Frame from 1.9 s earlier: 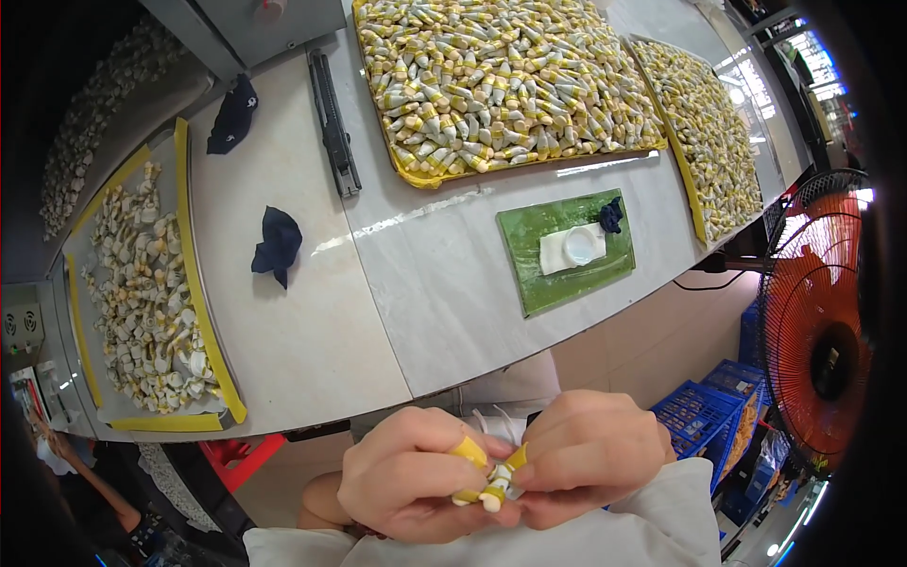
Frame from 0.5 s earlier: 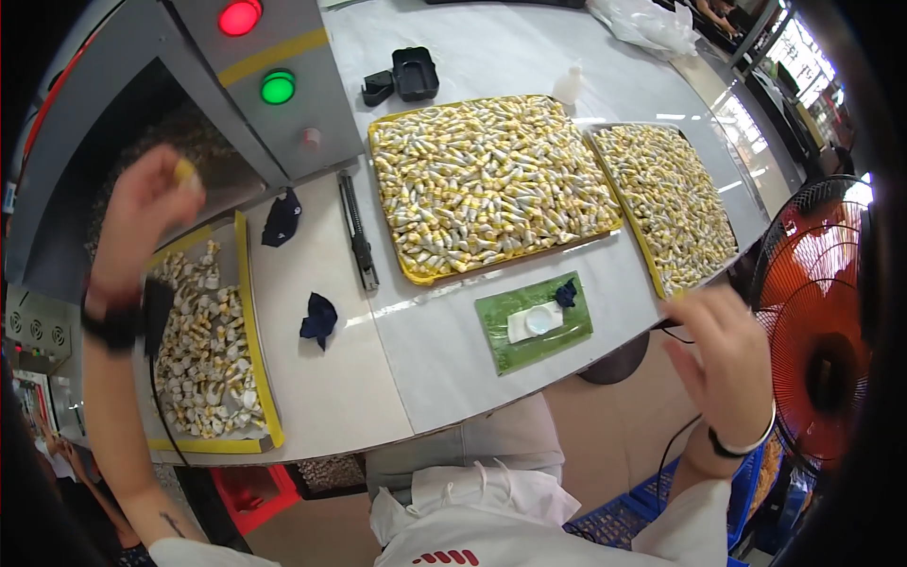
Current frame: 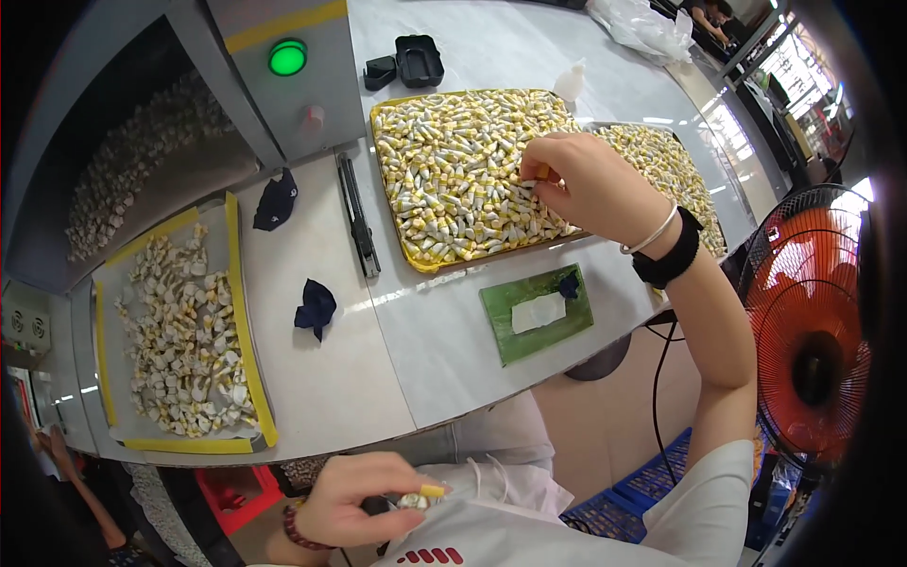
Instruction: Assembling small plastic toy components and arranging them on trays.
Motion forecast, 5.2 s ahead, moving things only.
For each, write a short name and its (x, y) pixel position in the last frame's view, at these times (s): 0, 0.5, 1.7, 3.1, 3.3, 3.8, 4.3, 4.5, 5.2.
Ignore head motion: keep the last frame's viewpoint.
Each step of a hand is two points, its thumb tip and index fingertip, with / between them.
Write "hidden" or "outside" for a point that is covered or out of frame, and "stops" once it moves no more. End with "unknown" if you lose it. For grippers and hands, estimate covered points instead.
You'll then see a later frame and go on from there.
white toy figure torso: (412, 502) (462, 452) (491, 466) (514, 475) (517, 472) (508, 476) (517, 482) (512, 477) (513, 445)
white and yellow toy arm: (530, 183) (573, 322) (502, 454) (521, 461) (522, 458) (522, 464) (518, 469) (513, 463) hidden
left hand: (418, 515)/(438, 491) (457, 458)/(493, 443) (463, 449)/(501, 466) (495, 460)/(509, 478) (495, 458)/(516, 468) (493, 462)/(506, 480) (502, 469)/(513, 484) (498, 466)/(509, 479) (504, 443)/(519, 445)
right hand: (543, 181)/(537, 170) (588, 328)/(582, 318) (533, 459)/(517, 443) (545, 452)/(531, 446) (545, 445)/(537, 441) (557, 452)/(536, 452) (540, 465)/(524, 461) (535, 462)/(521, 459) (548, 453)/(529, 463)

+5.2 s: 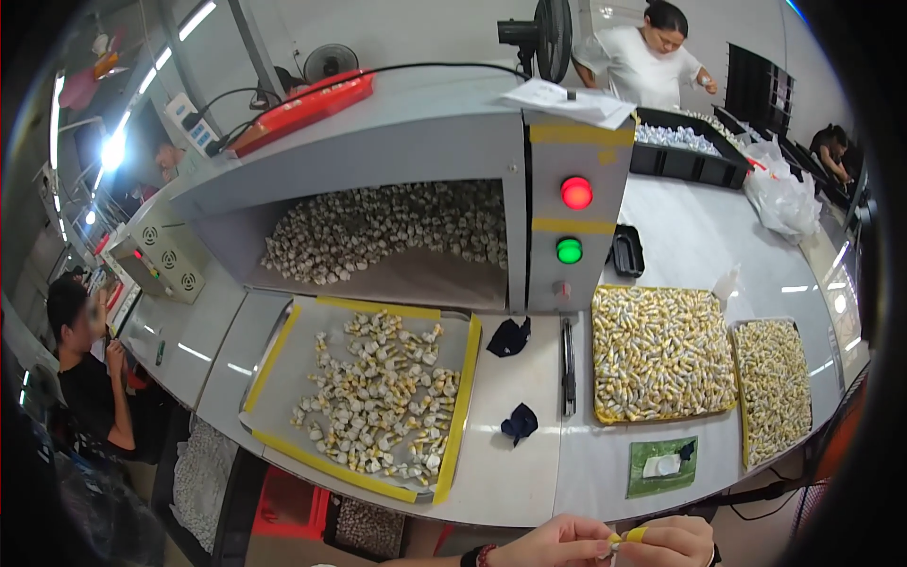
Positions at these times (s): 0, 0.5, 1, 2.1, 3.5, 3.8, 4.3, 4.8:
white toy figure torso: (611, 549) outside outside (603, 566) (599, 559) (600, 553) (605, 549) (593, 566)
white and yellow toy arm: hidden hidden outside (622, 559) (612, 561) (612, 557) (612, 559) (610, 565)
left hand: (607, 545)/(614, 551) (602, 550)/(608, 552) outside outside/(617, 546) outside/(598, 562) outside/(597, 560) (597, 566)/(600, 549) outside
right hand: (639, 548)/(631, 545) (636, 558)/(623, 559) outside (625, 557)/(635, 549) (603, 566)/(629, 550) (603, 563)/(627, 548) (604, 565)/(628, 548) outside/(627, 555)

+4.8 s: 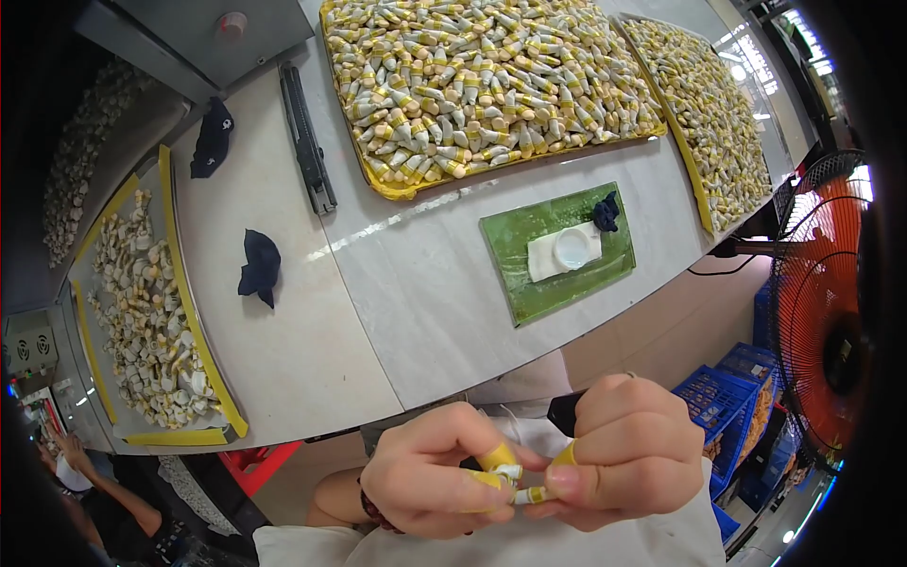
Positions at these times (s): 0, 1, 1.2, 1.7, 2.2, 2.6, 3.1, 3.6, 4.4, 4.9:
white toy figure torso: (509, 478) (508, 492) (508, 494) (513, 489) (503, 473) (501, 468) (494, 447) (457, 441) (454, 446) (458, 439)
white and yellow toy arm: (531, 496) (538, 503) (537, 508) (536, 513) (524, 489) hidden hidden hidden hidden (448, 449)
white and yellow toy arm: hidden hidden hidden hidden hidden hidden hidden (745, 168) (744, 180) (650, 282)
left hand: (508, 514)/(498, 502) (501, 511)/(503, 496) (497, 513)/(504, 488) (518, 509)/(513, 509) (497, 499)/(498, 467) (497, 494)/(496, 468) (501, 466)/(487, 440) (459, 438)/(461, 419) (451, 448)/(448, 429) (441, 447)/(457, 408)
right hand: (515, 494)/(556, 483) (521, 509)/(563, 486) (525, 508)/(564, 489) (529, 494)/(565, 494) (532, 494)/(561, 486) (535, 498)/(570, 480) (537, 491)/(560, 472) (738, 192)/(746, 172) (748, 194)/(743, 181) (648, 285)/(653, 265)

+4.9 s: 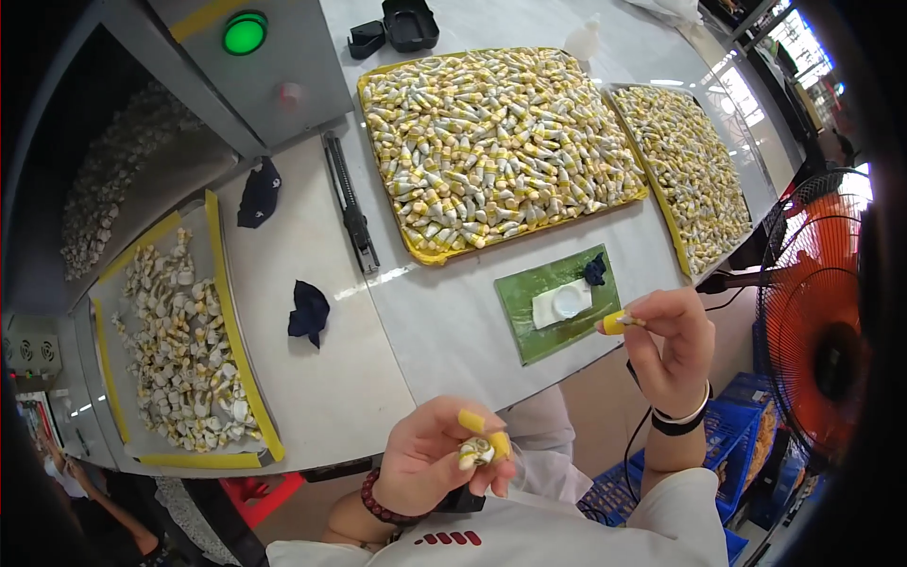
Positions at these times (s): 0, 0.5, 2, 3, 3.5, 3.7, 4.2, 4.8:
white toy figure torso: (476, 452) (471, 451) (511, 456) (529, 490) (505, 480) (507, 488) (525, 499) (510, 500)
white and yellow toy arm: (468, 461) (458, 442) (518, 475) (553, 499) (526, 496) (532, 499) (549, 504) (534, 513)
white and yellow toy arm: (631, 322) (580, 306) (528, 455) (551, 476) (532, 475) (532, 477) (536, 486) (528, 493)
left hand: (463, 457)/(474, 428) (455, 467)/(476, 432) (492, 463)/(492, 434) (528, 505)/(545, 457) (504, 515)/(502, 457) (509, 522)/(516, 465) (510, 508)/(523, 480) (517, 517)/(522, 462)
right hand: (630, 325)/(632, 308) (598, 316)/(595, 309) (523, 464)/(539, 458) (558, 477)/(551, 472) (529, 484)/(545, 479) (540, 471)/(543, 475) (546, 482)/(541, 485) (529, 487)/(538, 489)

